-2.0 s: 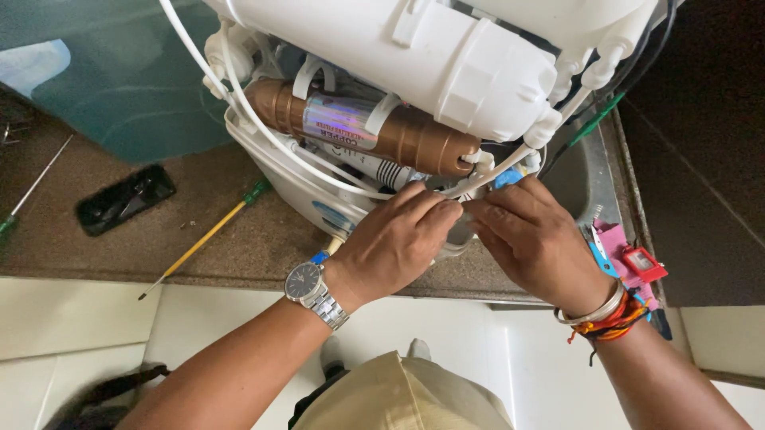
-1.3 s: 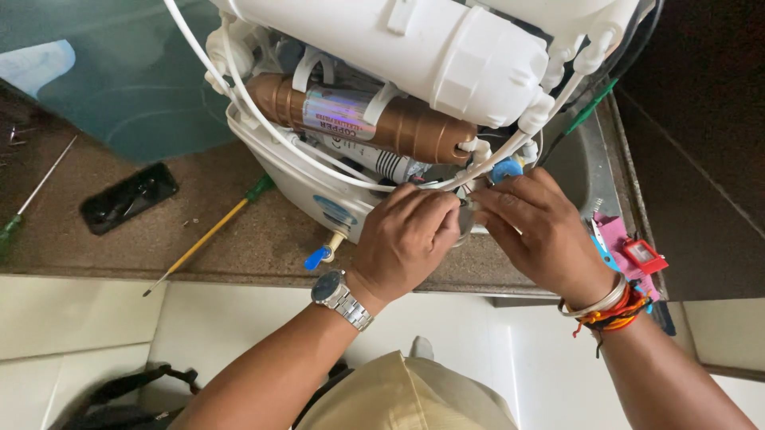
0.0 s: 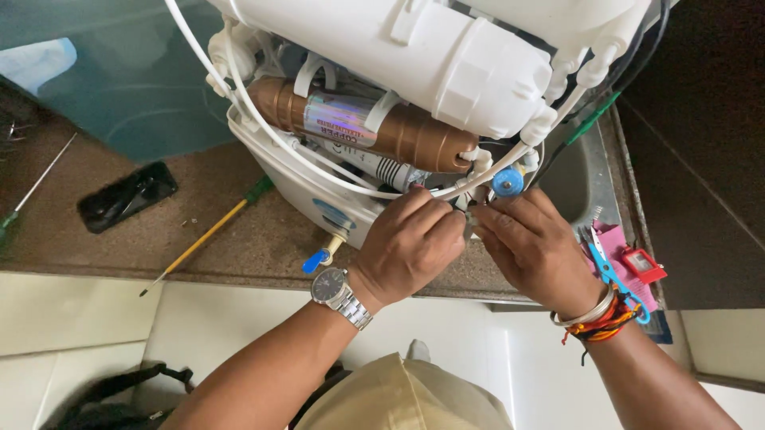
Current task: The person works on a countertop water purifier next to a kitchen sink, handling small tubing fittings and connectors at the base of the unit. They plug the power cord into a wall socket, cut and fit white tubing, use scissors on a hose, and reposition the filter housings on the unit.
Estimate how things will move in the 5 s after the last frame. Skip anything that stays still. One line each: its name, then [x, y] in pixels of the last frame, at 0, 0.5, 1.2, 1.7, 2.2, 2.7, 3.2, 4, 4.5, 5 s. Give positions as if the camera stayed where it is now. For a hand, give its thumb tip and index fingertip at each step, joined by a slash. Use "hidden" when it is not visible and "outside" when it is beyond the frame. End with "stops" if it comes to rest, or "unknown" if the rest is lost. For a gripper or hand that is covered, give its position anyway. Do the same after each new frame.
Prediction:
left hand: [457, 228]/[453, 224] [410, 235]/[411, 215] [306, 334]/[315, 322] [281, 353]/[288, 341] [283, 355]/[290, 344] [307, 351]/[313, 341] [326, 347]/[334, 337] [342, 351]/[349, 339] [348, 344]/[354, 332] [409, 282]/[411, 281]
right hand: [480, 231]/[477, 208] [480, 246]/[477, 215] [535, 283]/[547, 269] [492, 302]/[500, 290] [458, 303]/[465, 287] [446, 297]/[449, 280] [461, 288]/[461, 274] [471, 287]/[469, 273] [470, 286]/[469, 272] [442, 286]/[439, 270]

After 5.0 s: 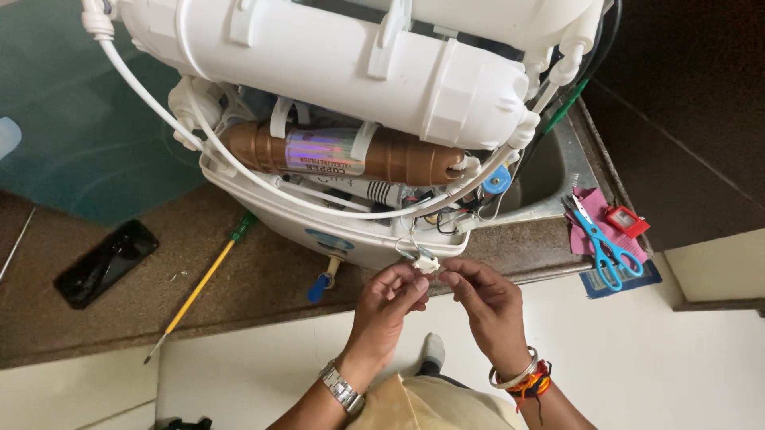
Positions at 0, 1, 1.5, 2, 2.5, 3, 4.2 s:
small white microswitch: [427, 264] [468, 257] [481, 241] [472, 246] [473, 236] [466, 255] [465, 261]
left hand: [421, 282]/[423, 280] [460, 297]/[458, 297] [437, 241]/[450, 221] [440, 235]/[440, 227] [439, 235]/[437, 230] [439, 237]/[438, 231] [441, 242]/[440, 235]
right hand: [453, 279]/[447, 264] [480, 271]/[482, 268] [491, 256]/[491, 239] [483, 260]/[488, 247] [483, 251]/[488, 244] [475, 267]/[483, 262] [470, 277]/[476, 274]

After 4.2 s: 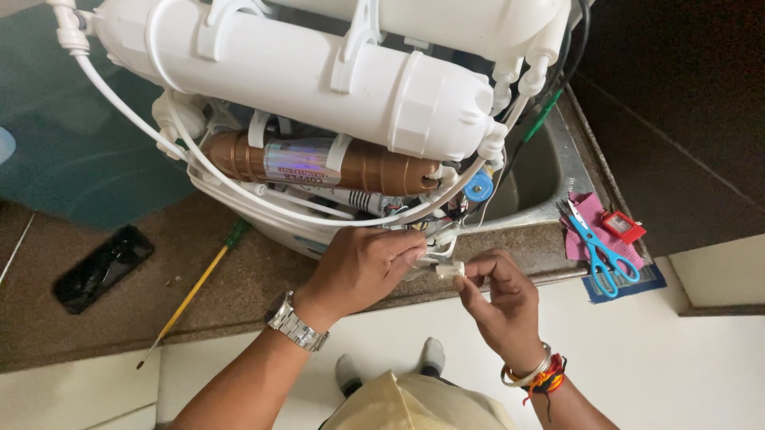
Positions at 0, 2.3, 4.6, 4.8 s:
right hand: [455, 285]/[461, 282] outside unknown

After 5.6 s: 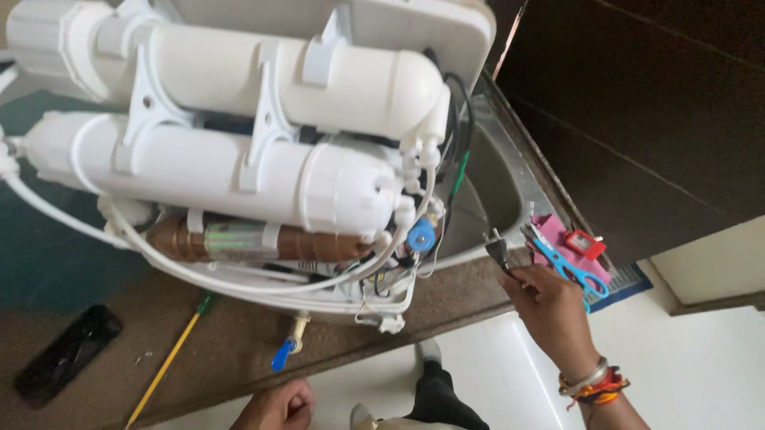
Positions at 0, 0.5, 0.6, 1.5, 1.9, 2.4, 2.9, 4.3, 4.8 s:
black power plug with thin cord: [497, 250] [449, 292] [444, 290] hidden hidden hidden hidden hidden [426, 347]
black cable with green tape: [461, 173] [461, 173] [461, 173] [461, 173] [461, 173] [461, 173] [461, 173] [538, 180] [493, 121]
right hand: [503, 277]/[510, 272] [457, 300]/[465, 304] [454, 299]/[463, 303] [427, 318]/[418, 291] [419, 320]/[420, 296] [417, 295]/[412, 304] [416, 302]/[405, 305] [560, 155]/[530, 157] [455, 305]/[442, 280]

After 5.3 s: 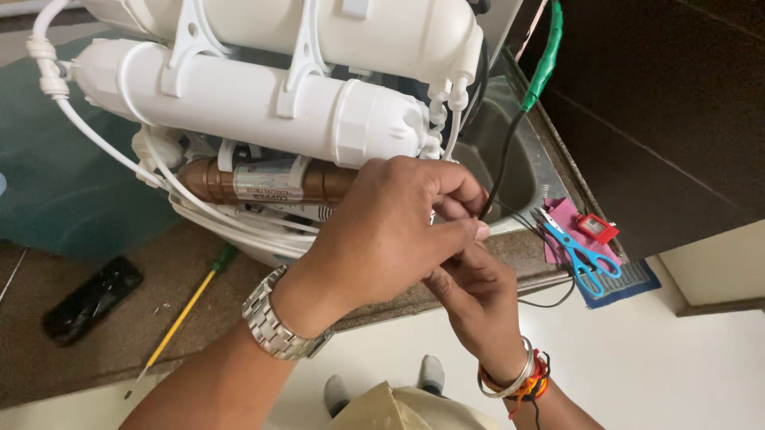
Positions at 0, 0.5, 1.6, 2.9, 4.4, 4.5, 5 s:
black cable with green tape: [545, 60] [506, 143] [489, 121] [487, 163] [512, 114] [509, 113] [522, 132]
thin white wire: hidden [450, 240] [459, 226] [463, 212] [491, 186] stops
left hand: [479, 227]/[473, 211] [439, 282]/[431, 267] [448, 262]/[456, 250] [431, 260]/[439, 230] [460, 82]/outside [457, 83]/outside [459, 77]/outside
right hand: [427, 272]/[421, 248] [436, 305]/[427, 293] [468, 122]/[473, 96] [504, 120]/[489, 98] outside [484, 2]/outside [553, 57]/[530, 50]

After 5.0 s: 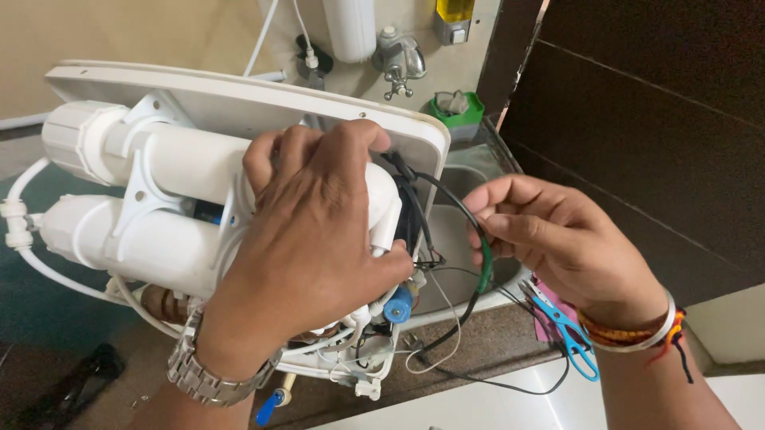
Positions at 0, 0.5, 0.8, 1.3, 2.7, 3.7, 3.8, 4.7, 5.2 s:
small white microswitch: [368, 388] [368, 388] [368, 388] [368, 388] [368, 388] [368, 388] [368, 388] [364, 410] [340, 426]
black cable with green tape: [485, 260] [507, 250] [507, 272] [459, 303] [471, 296] [475, 294] [477, 293] [472, 295] [480, 291]
thin white wire: [457, 328] [457, 328] [443, 334] [422, 342] [440, 353] [443, 356] [449, 359] [463, 346] [472, 338]
left hand: [398, 253]/[375, 141] [425, 300]/[410, 258] [425, 423]/[426, 382] [399, 412]/[407, 389] outside outside outside [363, 428]/[358, 414] outside
right hand: [502, 215]/[481, 199] [534, 222]/[496, 160] [531, 237]/[505, 201] outside/[422, 372] [445, 425]/[456, 408] [461, 412]/[467, 401] [461, 410]/[468, 401] [447, 415]/[447, 396] [458, 411]/[459, 391]

